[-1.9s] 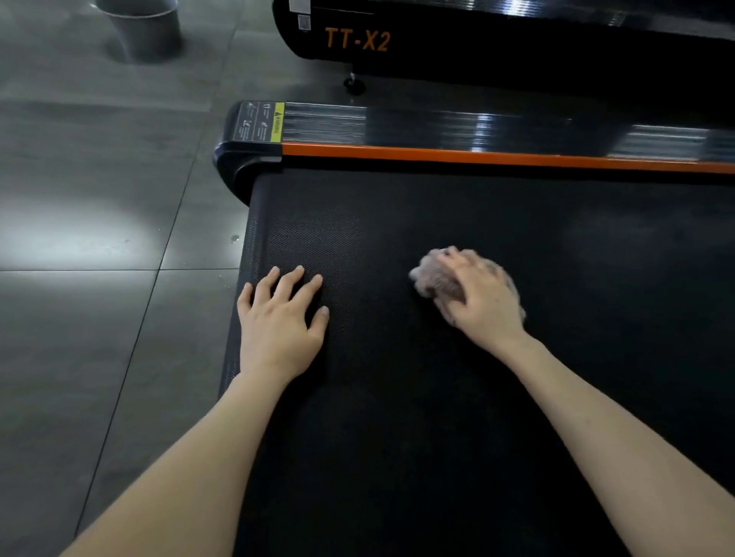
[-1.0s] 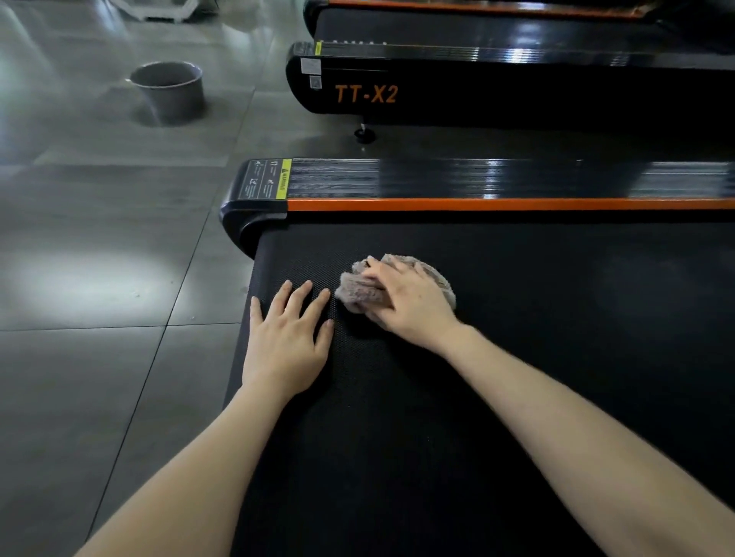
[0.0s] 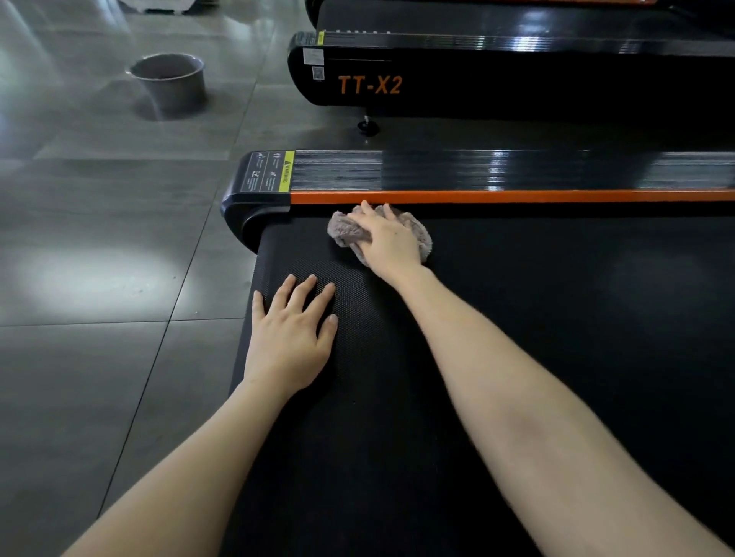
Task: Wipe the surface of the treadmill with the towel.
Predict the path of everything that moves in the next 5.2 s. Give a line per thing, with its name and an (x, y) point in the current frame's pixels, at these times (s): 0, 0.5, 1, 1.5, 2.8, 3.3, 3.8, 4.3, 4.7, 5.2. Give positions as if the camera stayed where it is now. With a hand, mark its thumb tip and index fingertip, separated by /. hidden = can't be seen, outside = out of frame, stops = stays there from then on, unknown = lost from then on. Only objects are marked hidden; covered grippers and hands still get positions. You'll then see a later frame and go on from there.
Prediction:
grey-pink towel: (362, 234) (415, 434) outside outside (267, 484) outside outside (414, 455) outside outside
left hand: (333, 313)/(330, 280) (321, 343)/(323, 309) (226, 540)/(243, 473) (193, 542)/(213, 500) (143, 545)/(160, 508) outside/(293, 543) outside (346, 514)/(368, 457) outside outside/(355, 556)
right hand: (352, 235)/(347, 213) (411, 458)/(385, 415) outside outside (225, 531)/(215, 453) outside/(358, 548) outside outside outside (454, 496)/(462, 409)

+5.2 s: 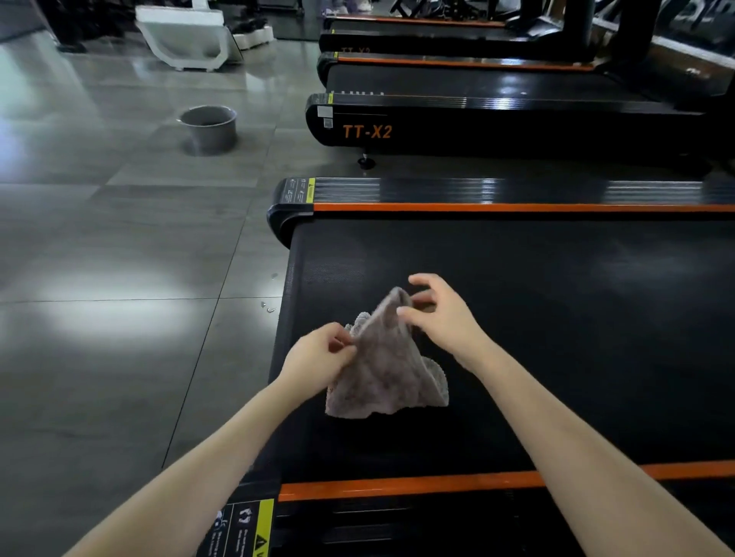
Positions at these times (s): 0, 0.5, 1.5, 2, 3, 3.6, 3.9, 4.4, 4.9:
grey-pink towel: (382, 368) (380, 363) (374, 389) (319, 384) (403, 368) (391, 296) (319, 293) (391, 251) (362, 391)
left hand: (355, 347)/(356, 345) (349, 413)/(371, 370) (298, 320)/(305, 314) (235, 342)/(244, 333) (290, 316)/(279, 308) (282, 316)/(278, 309) (281, 317)/(279, 310) (281, 316)/(279, 308) (268, 322)/(269, 319)
right hand: (397, 311)/(402, 282) (422, 390)/(405, 367) (342, 435)/(326, 399) (285, 419)/(276, 400) (375, 344)/(361, 331) (371, 268)/(367, 261) (283, 276)/(282, 269) (378, 227)/(379, 221) (326, 383)/(323, 344)

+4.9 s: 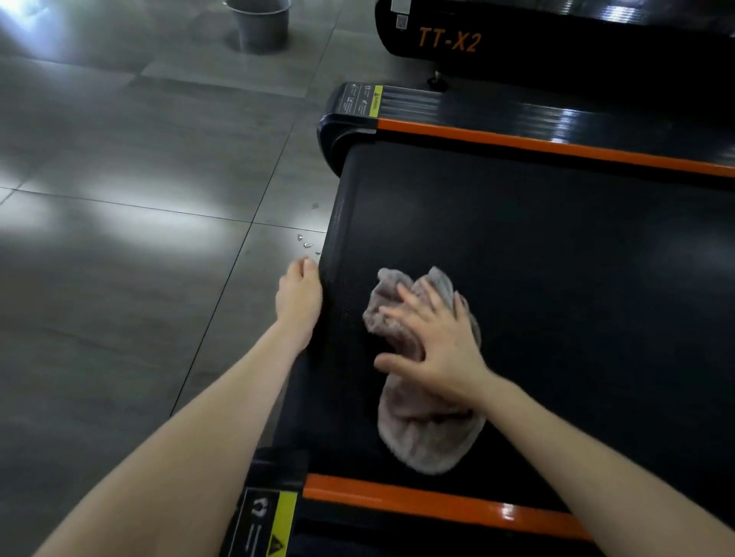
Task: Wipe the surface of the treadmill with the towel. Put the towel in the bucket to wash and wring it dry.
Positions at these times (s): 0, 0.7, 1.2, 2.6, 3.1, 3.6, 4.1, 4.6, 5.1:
grey-pink towel: (419, 373) (334, 391) (563, 420) (352, 409) (332, 365) hidden hidden hidden outside
left hand: (307, 262)/(308, 258) (237, 276)/(251, 282) (383, 332)/(387, 301) (239, 261)/(252, 247) (199, 292)/(219, 277) unknown
right hand: (377, 357)/(374, 303) (297, 388)/(284, 367) (563, 365)/(542, 352) (311, 388)/(282, 391) (314, 350)/(297, 342) unknown

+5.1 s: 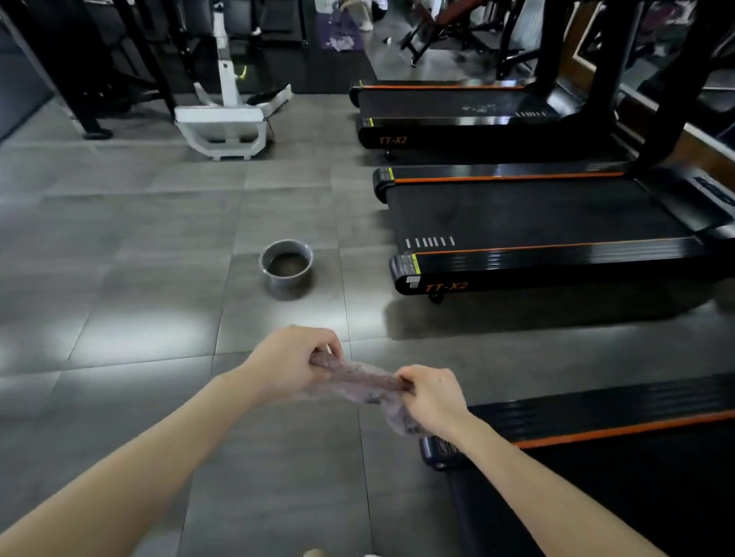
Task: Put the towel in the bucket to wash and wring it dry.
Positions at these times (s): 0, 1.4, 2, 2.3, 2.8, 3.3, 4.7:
grey-pink towel: (365, 385) (300, 192) (284, 248) (285, 262) (283, 257) (289, 262) (283, 254)
left hand: (328, 369)/(338, 357) (277, 190)/(278, 187) (271, 252)/(275, 252) (279, 261)/(277, 260) (277, 248)/(288, 255) (281, 254)/(282, 261) (281, 240)/(278, 255)
right hand: (401, 387)/(395, 392) (316, 196)/(314, 190) (298, 252)/(296, 253) (289, 270)/(288, 262) (281, 251)/(281, 253) (293, 254)/(297, 258) (284, 242)/(290, 242)

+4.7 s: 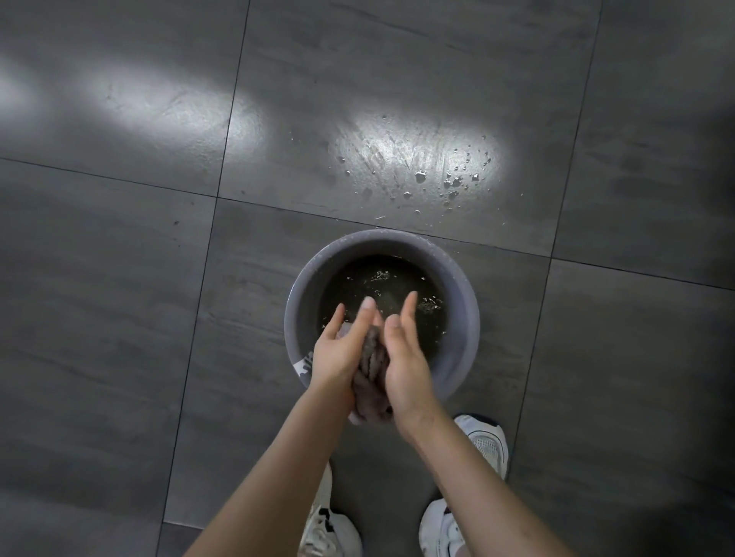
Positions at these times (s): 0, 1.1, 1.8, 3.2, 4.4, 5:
grey-pink towel: (370, 370) (384, 355) (377, 344) (373, 327) (378, 325) (381, 328)
left hand: (376, 299)/(354, 305) (382, 283)/(393, 313) (359, 282)/(382, 308) (363, 291)/(356, 326) (363, 278)/(369, 328) (364, 317)/(369, 339)
right hand: (389, 313)/(411, 286) (394, 318)/(419, 308) (384, 305)/(361, 318) (387, 298)/(378, 324) (396, 309)/(377, 325) (398, 306)/(376, 331)

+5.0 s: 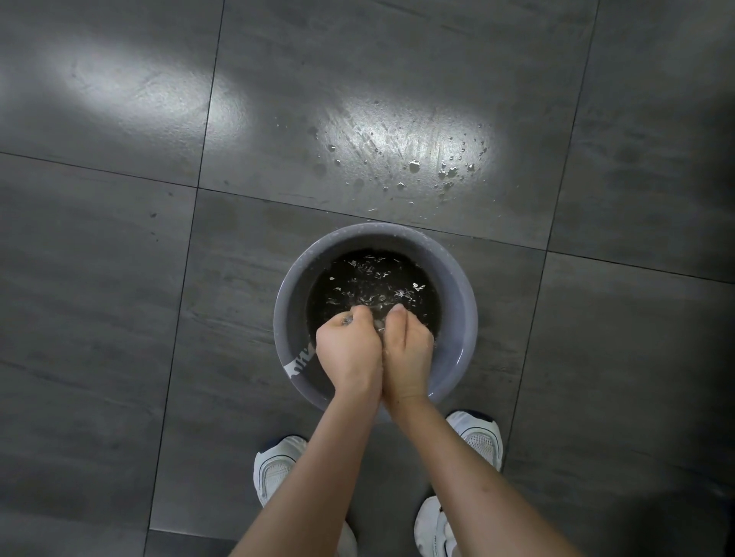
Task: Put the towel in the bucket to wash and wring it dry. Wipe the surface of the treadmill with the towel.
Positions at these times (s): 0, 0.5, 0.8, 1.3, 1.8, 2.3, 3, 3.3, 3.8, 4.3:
grey-pink towel: (378, 328) (378, 342) (374, 363) (382, 362) (599, 517) hidden hidden hidden hidden hidden
left hand: (358, 316)/(365, 340) (364, 286)/(367, 335) (381, 304)/(362, 294) (358, 324)/(350, 293) outside/(546, 338) unknown
right hand: (396, 306)/(373, 332) (390, 300)/(361, 326) (381, 324)/(368, 324) (399, 352)/(398, 337) outside/(619, 424) unknown

